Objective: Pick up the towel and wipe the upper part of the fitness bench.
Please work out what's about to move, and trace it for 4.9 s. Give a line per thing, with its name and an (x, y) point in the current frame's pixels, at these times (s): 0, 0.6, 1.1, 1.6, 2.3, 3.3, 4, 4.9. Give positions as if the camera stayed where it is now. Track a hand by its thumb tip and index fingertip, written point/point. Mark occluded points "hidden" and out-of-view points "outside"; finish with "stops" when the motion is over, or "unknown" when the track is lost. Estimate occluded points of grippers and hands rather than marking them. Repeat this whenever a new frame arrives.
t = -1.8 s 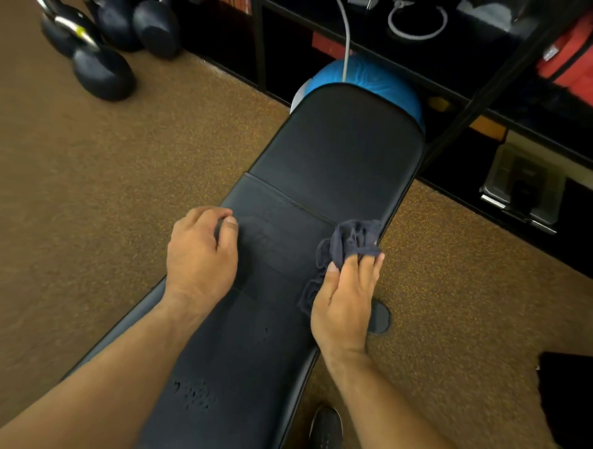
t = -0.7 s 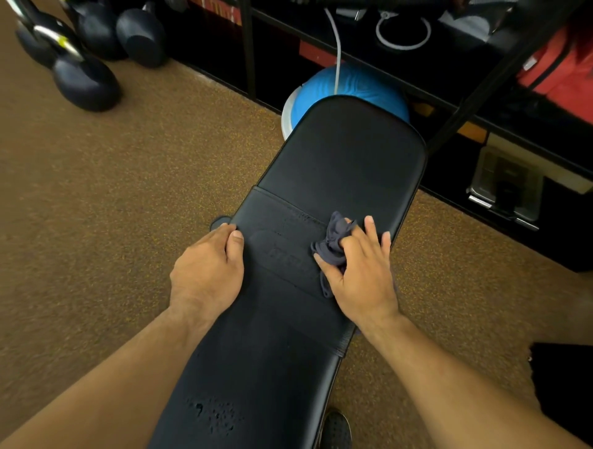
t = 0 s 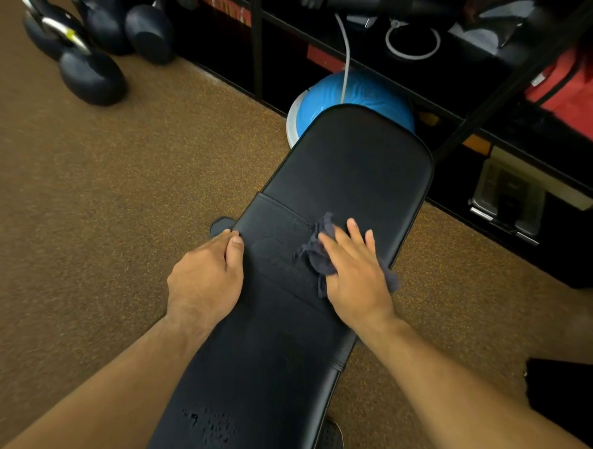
dark gray towel: (324, 257) (310, 247) (308, 258) (313, 280) (306, 247) (305, 276) (291, 266) (273, 230)
left hand: (234, 235)/(237, 230) (232, 238)/(235, 228) (232, 239)/(236, 228) (234, 240)/(236, 228) (231, 238)/(236, 225) (226, 236)/(235, 227) (189, 229)/(210, 230) (187, 241)/(213, 247)
right hand: (340, 271)/(322, 233) (327, 252)/(307, 210) (313, 249)/(307, 230) (313, 274)/(310, 250) (296, 233)/(289, 213) (303, 262)/(300, 245) (278, 256)/(273, 238) (234, 220)/(233, 214)

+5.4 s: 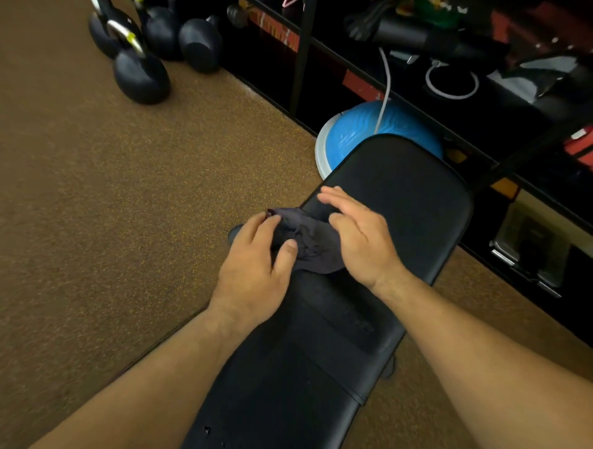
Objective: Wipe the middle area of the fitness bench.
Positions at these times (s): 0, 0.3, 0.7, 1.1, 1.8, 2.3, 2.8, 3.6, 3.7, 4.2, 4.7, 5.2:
dark gray towel: (309, 241) (329, 237) (310, 241) (297, 231) (306, 254) (315, 279) (344, 304) (289, 263) (289, 255) (263, 255) (255, 271) (267, 258)
left hand: (291, 238)/(277, 212) (361, 250)/(315, 205) (325, 245)/(295, 210) (313, 231)/(285, 216) (325, 260)/(299, 226) (332, 287)/(316, 243) (373, 336)/(362, 285) (304, 273)/(279, 248) (306, 262)/(280, 240) (287, 205)/(273, 230) (273, 223)/(262, 250) (280, 219)/(269, 248)
right hand: (333, 214)/(317, 192) (434, 284)/(454, 263) (414, 285)/(426, 288) (435, 273)/(395, 279) (440, 282)/(408, 284) (444, 281)/(408, 283) (439, 280)/(406, 282) (429, 283)/(401, 288) (429, 282)/(399, 285) (425, 279)/(402, 282) (419, 283)/(403, 287) (419, 281)/(400, 285)

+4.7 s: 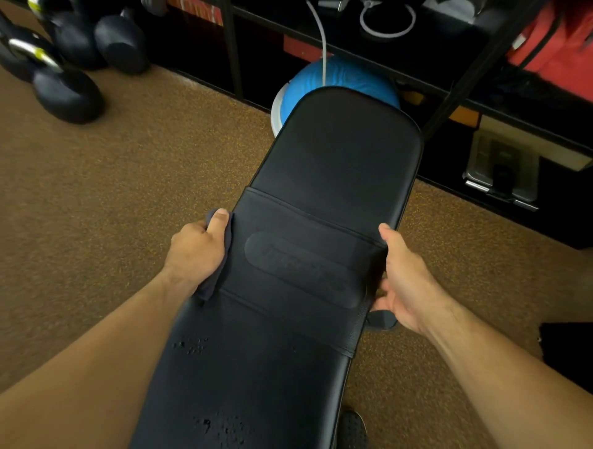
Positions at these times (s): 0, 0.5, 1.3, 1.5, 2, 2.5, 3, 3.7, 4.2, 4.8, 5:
dark gray towel: (219, 259) (227, 243) (222, 248) (228, 233) (225, 241) (214, 263) (233, 218) (321, 264) (312, 271) (217, 264) (205, 277)
left hand: (221, 207)/(222, 237) (228, 200)/(227, 233) (226, 210)/(224, 238) (236, 195)/(226, 226) (233, 194)/(226, 217) (219, 219)/(219, 248) (246, 213)/(230, 215) (374, 280)/(347, 249) (221, 263)/(230, 248) (143, 283)/(173, 310) (141, 294)/(172, 313)
right hand: (379, 227)/(370, 236) (378, 226)/(366, 235) (372, 223)/(364, 236) (375, 222)/(368, 235) (376, 223)/(368, 236) (376, 227)/(367, 237) (372, 227)/(363, 238) (400, 239)/(374, 243) (291, 307)/(304, 242) (190, 280)/(197, 279) (199, 291)/(195, 282)

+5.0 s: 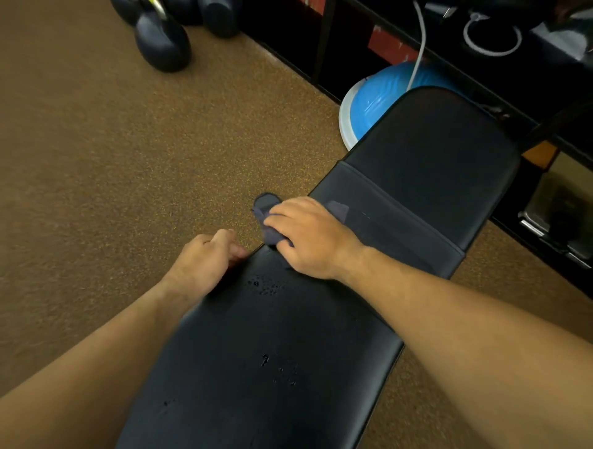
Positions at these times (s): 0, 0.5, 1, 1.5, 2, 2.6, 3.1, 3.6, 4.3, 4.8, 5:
dark gray towel: (287, 231) (293, 247) (320, 272) (320, 286) (288, 265) (291, 270) (343, 318) (308, 288) (336, 305) (367, 314) (371, 336)
left hand: (235, 229)/(252, 255) (238, 244)/(241, 265) (237, 244)/(244, 262) (234, 244)/(246, 257) (231, 245)/(242, 257) (235, 247)/(241, 259) (235, 249)/(241, 266) (238, 251)/(241, 274) (240, 253)/(241, 268) (239, 253)/(245, 259) (239, 254)/(239, 260)
right hand: (282, 241)/(274, 234) (300, 258)/(274, 234) (326, 279)/(302, 254) (332, 299)/(309, 270) (291, 272)/(275, 244) (291, 279)/(276, 248) (359, 339)/(334, 303) (310, 294)/(293, 263) (347, 314)/(325, 275) (374, 325)/(384, 281) (370, 349)/(392, 311)

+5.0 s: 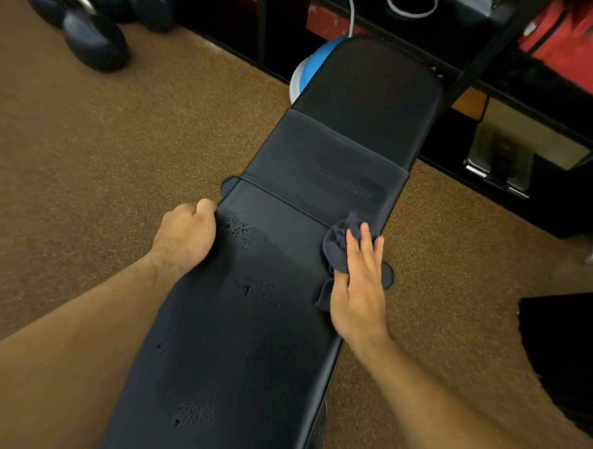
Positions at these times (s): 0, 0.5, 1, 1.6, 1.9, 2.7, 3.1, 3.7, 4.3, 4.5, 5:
dark gray towel: (339, 252) (354, 261) (351, 271) (358, 283) (348, 304) (345, 291) (347, 292) (310, 252) (291, 253) (259, 225) (251, 232)
left hand: (206, 196)/(208, 209) (207, 197)/(205, 211) (207, 198)/(203, 212) (206, 198)/(203, 210) (205, 199)/(206, 209) (212, 198)/(201, 212) (210, 198)/(205, 213) (201, 197)/(215, 209) (200, 199)/(219, 210) (201, 198)/(221, 204) (185, 204)/(204, 212)
right hand: (340, 263)/(353, 226) (354, 261)/(382, 238) (370, 254)/(387, 243) (367, 261)/(350, 263) (365, 281)/(353, 278) (376, 262)/(373, 257) (364, 263)/(350, 263) (318, 257)/(314, 226) (285, 254)/(282, 226) (251, 224)/(244, 201) (245, 230)/(237, 207)

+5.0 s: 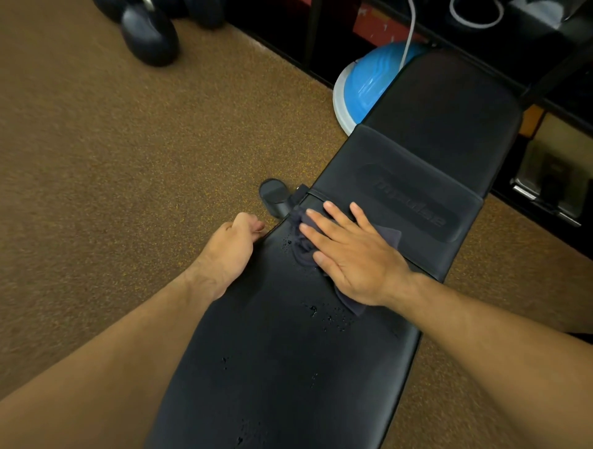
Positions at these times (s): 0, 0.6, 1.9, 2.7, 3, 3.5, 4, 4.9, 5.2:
dark gray towel: (320, 252) (306, 251) (277, 247) (273, 253) (285, 243) (269, 254) (283, 242) (235, 285) (256, 270)
left hand: (256, 217)/(272, 226) (245, 209)/(262, 215) (198, 192)/(223, 194) (210, 199)/(238, 207) (270, 206)/(280, 207) (269, 220)/(266, 245) (286, 209)/(289, 220) (241, 256)/(238, 280) (265, 221)/(260, 253)
right hand: (317, 250)/(304, 224) (303, 256)/(292, 230) (258, 245)/(258, 237) (236, 237)/(255, 241) (316, 201)/(304, 198) (325, 201)/(307, 186) (320, 200)/(305, 186) (315, 205)/(303, 188) (315, 205)/(304, 189)

